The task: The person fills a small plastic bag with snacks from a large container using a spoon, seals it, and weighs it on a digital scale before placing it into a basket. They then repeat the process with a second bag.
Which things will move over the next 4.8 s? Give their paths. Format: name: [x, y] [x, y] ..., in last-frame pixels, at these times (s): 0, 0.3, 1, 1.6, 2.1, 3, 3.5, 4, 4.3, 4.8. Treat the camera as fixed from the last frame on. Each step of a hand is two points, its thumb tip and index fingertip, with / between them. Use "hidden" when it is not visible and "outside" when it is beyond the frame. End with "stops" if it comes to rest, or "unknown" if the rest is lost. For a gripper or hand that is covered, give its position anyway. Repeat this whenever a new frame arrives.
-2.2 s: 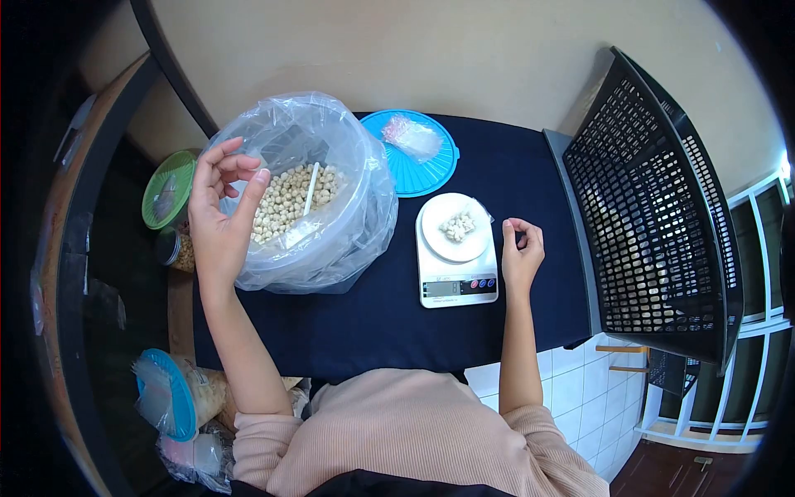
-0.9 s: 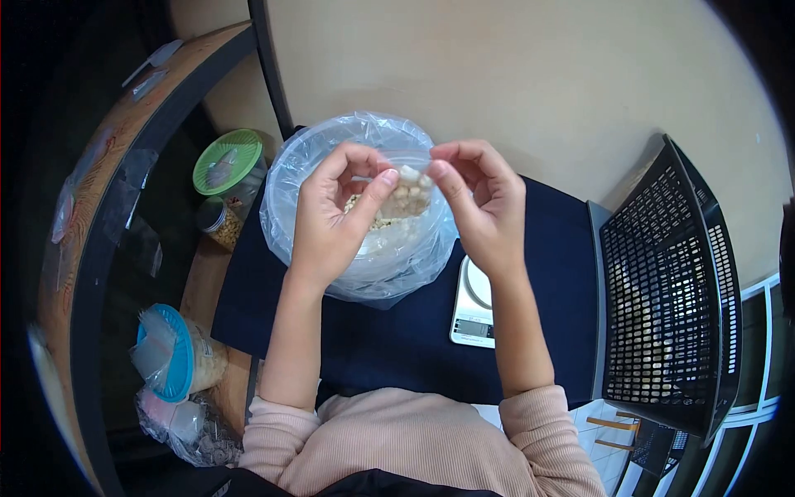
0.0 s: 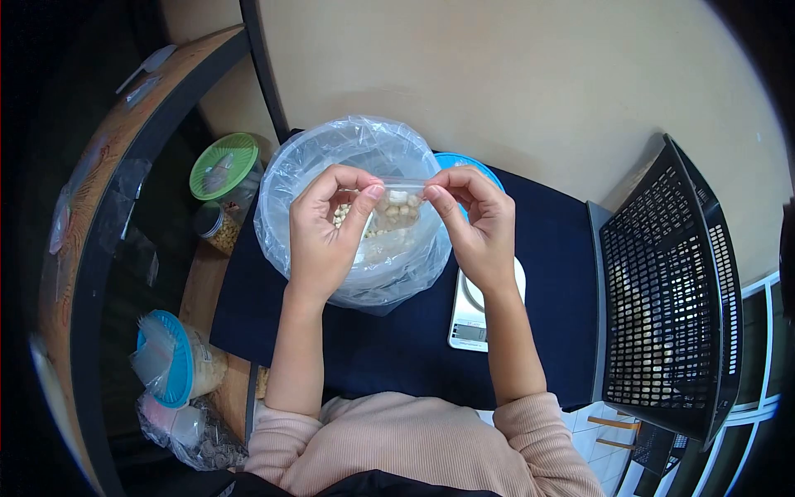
small zip bag filled with snacks: [399, 206] [395, 210] [398, 217] [395, 222] [401, 220] hidden hidden hidden hidden hidden
left hand: [378, 188]/[375, 188] [378, 188]/[375, 188] [384, 196]/[382, 192] [389, 202]/[384, 197] [383, 197]/[379, 199] [353, 185]/[360, 189] [350, 187]/[355, 180] [321, 170]/[321, 142] [314, 168]/[317, 149] [320, 174]/[321, 154]
right hand: [426, 190]/[430, 188] [423, 195]/[426, 192] [412, 199]/[415, 194] [400, 204]/[403, 198] [413, 198]/[417, 191] [705, 310]/[705, 314] [700, 303]/[695, 308] [554, 198]/[548, 186] [477, 197]/[486, 186] [477, 201]/[491, 194]

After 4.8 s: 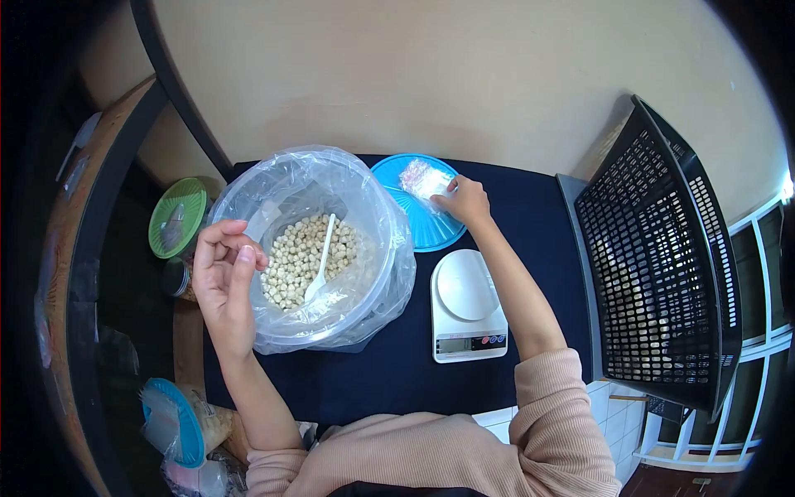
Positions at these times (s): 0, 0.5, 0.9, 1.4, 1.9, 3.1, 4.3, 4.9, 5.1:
small clear zip bag: hidden [430, 186] [434, 186] [413, 159] [300, 224] [295, 244] [295, 259] [286, 259] [280, 254]
left hand: [247, 247]/[242, 223] [247, 247]/[241, 222] [246, 244]/[243, 221] [266, 239]/[268, 212] [281, 249]/[266, 211] [288, 249]/[266, 206] [313, 279]/[298, 232] [320, 276]/[287, 226] [316, 270]/[283, 227]
right hand: [438, 202]/[452, 191] [440, 202]/[454, 195] [448, 179]/[448, 178] [446, 136]/[436, 123] [324, 190]/[312, 175] [292, 246]/[296, 221] [316, 241]/[309, 225] [307, 236]/[314, 218] [302, 231]/[301, 226]

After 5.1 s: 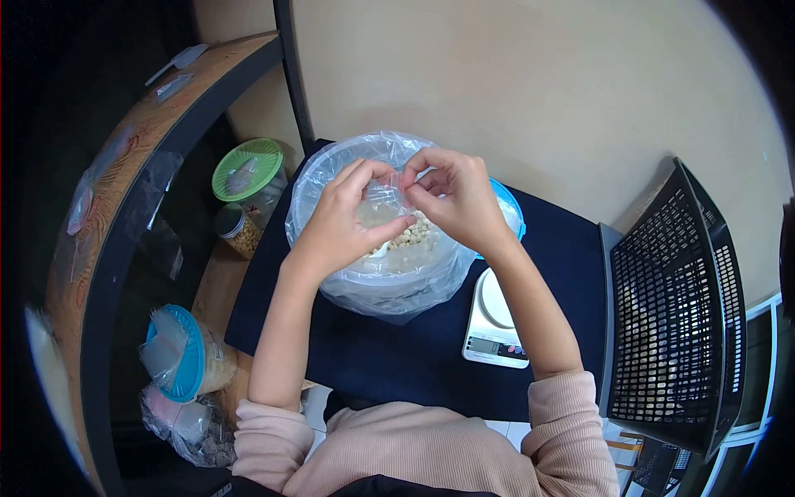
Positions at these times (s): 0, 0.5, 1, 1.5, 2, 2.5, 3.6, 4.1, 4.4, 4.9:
small clear zip bag: [383, 200] [367, 196] [361, 195] [350, 188] [346, 185] [333, 177] [368, 193] [369, 197] [369, 197] [362, 193]
white plastic spoon: hidden hidden hidden hidden hidden [380, 248] [447, 157] [424, 159] [414, 164] [409, 134]
left hand: [408, 223]/[392, 180] [399, 211]/[380, 178] [395, 219]/[381, 165] [390, 211]/[370, 158] [386, 204]/[356, 153] [367, 185]/[349, 149] [400, 206]/[379, 165] [401, 215]/[382, 177] [397, 210]/[382, 173] [390, 200]/[373, 165]
right hand: [409, 186]/[409, 183] [393, 178]/[392, 175] [396, 223]/[377, 170] [375, 235]/[369, 229] [406, 216]/[403, 214] [391, 242]/[385, 242] [480, 144]/[479, 146] [449, 143]/[443, 139] [447, 139]/[441, 137] [451, 109]/[447, 110]

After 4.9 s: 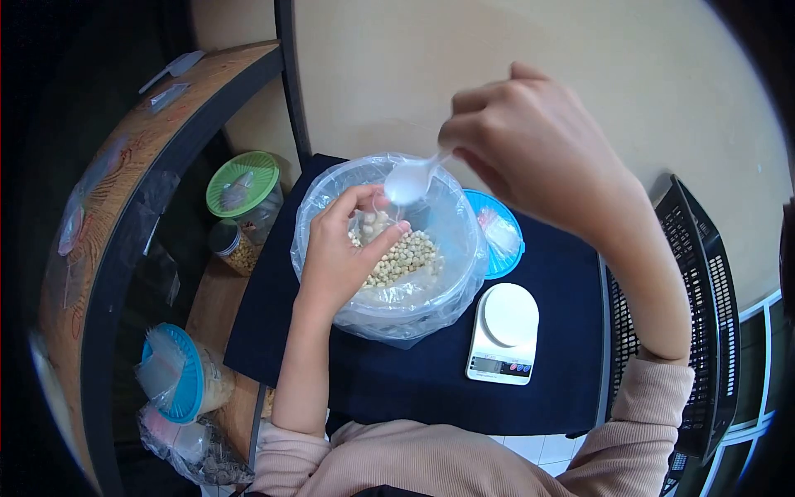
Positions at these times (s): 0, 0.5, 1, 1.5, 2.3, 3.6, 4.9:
small clear zip bag: [374, 222] [358, 211] [343, 208] [363, 218] [360, 209] [350, 210] [351, 204]
white plastic spoon: [429, 166] [392, 255] [384, 259] [444, 190] [437, 130] [428, 203] [424, 195]
left hand: [403, 230]/[385, 193] [383, 213]/[367, 178] [365, 206]/[353, 173] [397, 221]/[377, 185] [391, 215]/[373, 185] [373, 210]/[365, 184] [381, 211]/[359, 176]
right hand: [473, 141]/[468, 141] [408, 238]/[405, 238] [404, 255]/[395, 255] [476, 180]/[464, 179] [470, 122]/[466, 119] [462, 193]/[451, 192] [461, 188]/[452, 187]

